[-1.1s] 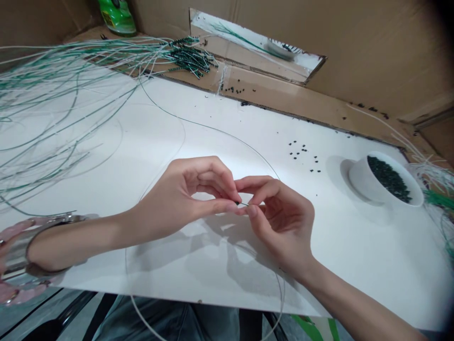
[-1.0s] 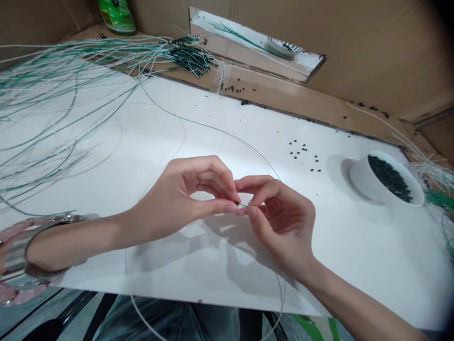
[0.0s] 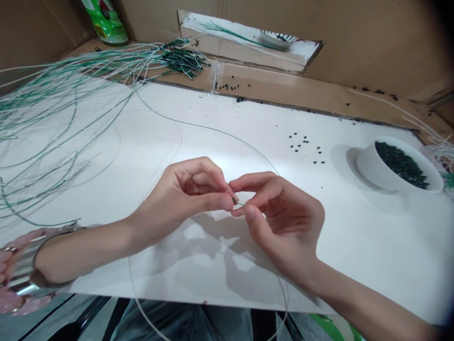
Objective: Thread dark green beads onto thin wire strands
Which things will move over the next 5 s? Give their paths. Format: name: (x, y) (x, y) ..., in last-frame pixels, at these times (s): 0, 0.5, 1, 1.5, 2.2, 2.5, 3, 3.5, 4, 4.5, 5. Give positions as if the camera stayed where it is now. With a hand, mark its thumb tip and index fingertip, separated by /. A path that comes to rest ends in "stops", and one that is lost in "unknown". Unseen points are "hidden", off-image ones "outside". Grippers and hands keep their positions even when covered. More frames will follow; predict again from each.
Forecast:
thin green and white wire strands: (287, 292) (285, 293) (287, 295) (284, 293) (283, 294) (284, 294) (285, 293) (289, 298) (294, 306) (288, 275) (294, 264)
dark green bead: (235, 202) (234, 201) (237, 201) (235, 196) (236, 199) (235, 199) (235, 199) (237, 197) (233, 190) hidden hidden
left hand: (237, 201)/(223, 191) (237, 204)/(223, 191) (240, 208)/(229, 194) (236, 197)/(226, 191) (231, 200)/(228, 195) (230, 202)/(228, 195) (231, 203)/(231, 200) (232, 202)/(231, 198) (232, 192)/(224, 193) (229, 182)/(218, 182) (256, 151)/(245, 141)
right hand: (237, 210)/(244, 218) (236, 210)/(242, 218) (237, 209)/(243, 216) (243, 204)/(247, 211) (241, 209)/(247, 214) (242, 208)/(247, 215) (243, 209)/(248, 216) (240, 203)/(241, 209) (235, 197)/(233, 196) (238, 189)/(236, 186) (251, 172)/(248, 176)

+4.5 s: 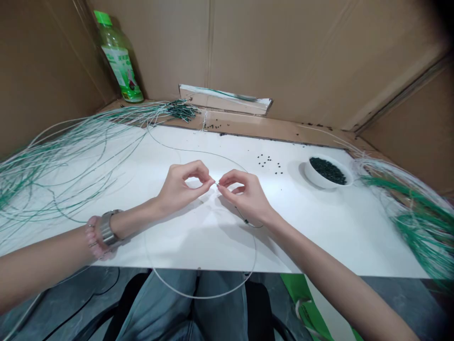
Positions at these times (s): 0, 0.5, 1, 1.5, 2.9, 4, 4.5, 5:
thin green and white wire strands: (255, 242) (261, 239) (266, 243) (265, 238) (256, 241) stops
left hand: (213, 184)/(206, 184) (229, 165)/(223, 160) (263, 165)/(262, 160) unknown
right hand: (220, 189)/(219, 188) (227, 178)/(226, 180) (231, 175)/(229, 178) (233, 174)/(233, 176) (226, 194)/(227, 195) (225, 190)/(225, 192) stops

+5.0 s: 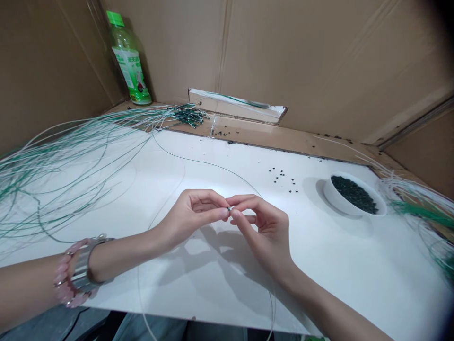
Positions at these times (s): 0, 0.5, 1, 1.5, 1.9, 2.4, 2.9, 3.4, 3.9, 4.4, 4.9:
thin green and white wire strands: (272, 301) (274, 304) (275, 304) (271, 293) (270, 292) (272, 295) (271, 296) (271, 295) (270, 295) (267, 292) (263, 291)
left hand: (232, 213)/(229, 212) (231, 212)/(226, 212) (229, 213)/(228, 214) (229, 210)/(229, 212) (229, 210)/(229, 216) (228, 206)/(225, 216) (231, 210)/(230, 214) (231, 208)/(230, 212) (230, 204)/(230, 209) (231, 209)/(231, 213) (226, 211)/(226, 215)

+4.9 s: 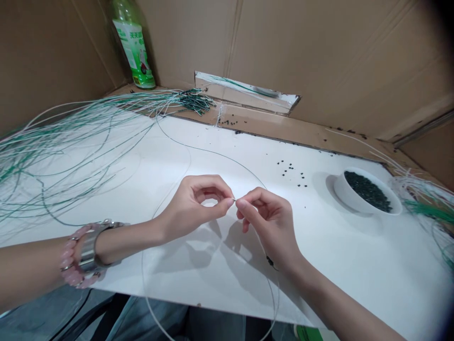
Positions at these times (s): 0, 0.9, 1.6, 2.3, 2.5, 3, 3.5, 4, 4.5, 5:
thin green and white wire strands: (273, 284) (269, 282) (266, 282) (265, 277) (265, 279) (271, 279) (278, 293) (280, 281) (263, 260) (271, 259)
dark green bead: (234, 200) (235, 194) (237, 196) (236, 190) (236, 191) (236, 192) (236, 198) hidden hidden hidden
left hand: (234, 202)/(235, 206) (235, 192)/(240, 199) (238, 195)/(240, 201) (237, 193)/(236, 195) (238, 194)/(236, 197) (237, 196)/(237, 198) (237, 198)/(234, 198) (229, 197)/(228, 201) (221, 180)/(217, 184) (244, 155)/(237, 161)
right hand: (235, 201)/(237, 211) (240, 197)/(239, 204) (237, 198)/(238, 205) (247, 192)/(246, 199) (245, 198)/(244, 204) (244, 199)/(243, 207) (239, 199)/(239, 202) (231, 201)/(230, 204) (238, 209)/(238, 209) (243, 184)/(239, 186)

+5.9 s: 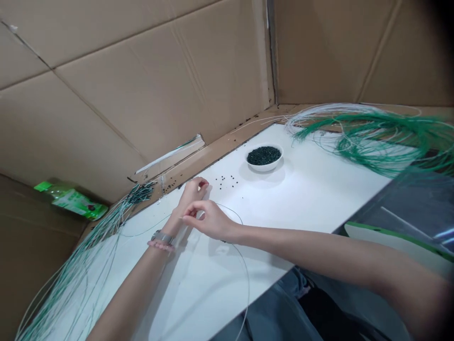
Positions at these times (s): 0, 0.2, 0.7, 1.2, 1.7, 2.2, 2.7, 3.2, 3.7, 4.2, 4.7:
thin green and white wire strands: (240, 254) (240, 252) (232, 269) (222, 272) (224, 272) (227, 269) (230, 267) (230, 263) (230, 263) (232, 262) (231, 257)
left hand: (210, 182)/(209, 184) (193, 198)/(193, 200) (186, 232)/(183, 232) (185, 235)/(179, 235) (187, 235)/(181, 235) (185, 235)/(172, 240) (186, 236)/(175, 242) (187, 233)/(178, 237) (187, 234)/(179, 238) (187, 234)/(179, 238) (188, 235)/(179, 234)
right hand: (182, 219)/(184, 221) (185, 214)/(187, 218) (187, 229)/(188, 232) (189, 234)/(187, 237) (190, 236)/(188, 239) (195, 230)/(193, 236) (197, 231)/(195, 238) (196, 228)/(194, 234) (198, 229)/(196, 236) (196, 229)/(194, 235) (194, 229)/(193, 226)

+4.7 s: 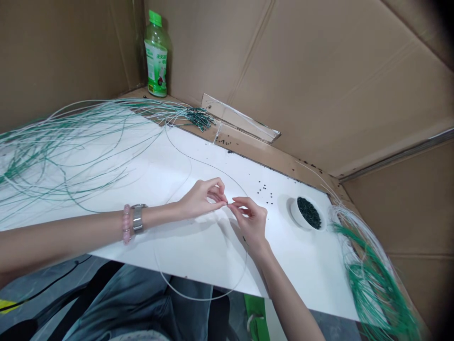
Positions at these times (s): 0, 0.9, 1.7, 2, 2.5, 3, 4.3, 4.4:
thin green and white wire strands: (247, 256) (247, 259) (247, 258) (248, 250) (247, 245) (248, 246) (251, 266) (251, 265)
left hand: (227, 205)/(221, 196) (227, 200)/(220, 194) (232, 194)/(225, 188) (251, 183)/(246, 183) (263, 192)/(260, 187) (268, 190)/(267, 185) (240, 205)/(235, 202) (239, 205)/(235, 201)
right hand: (232, 205)/(232, 202) (231, 205)/(229, 197) (230, 195)/(229, 197) (241, 192)/(238, 192) (243, 192)/(239, 189) (246, 190)/(242, 189) (241, 207)/(240, 208) (241, 207)/(240, 209)

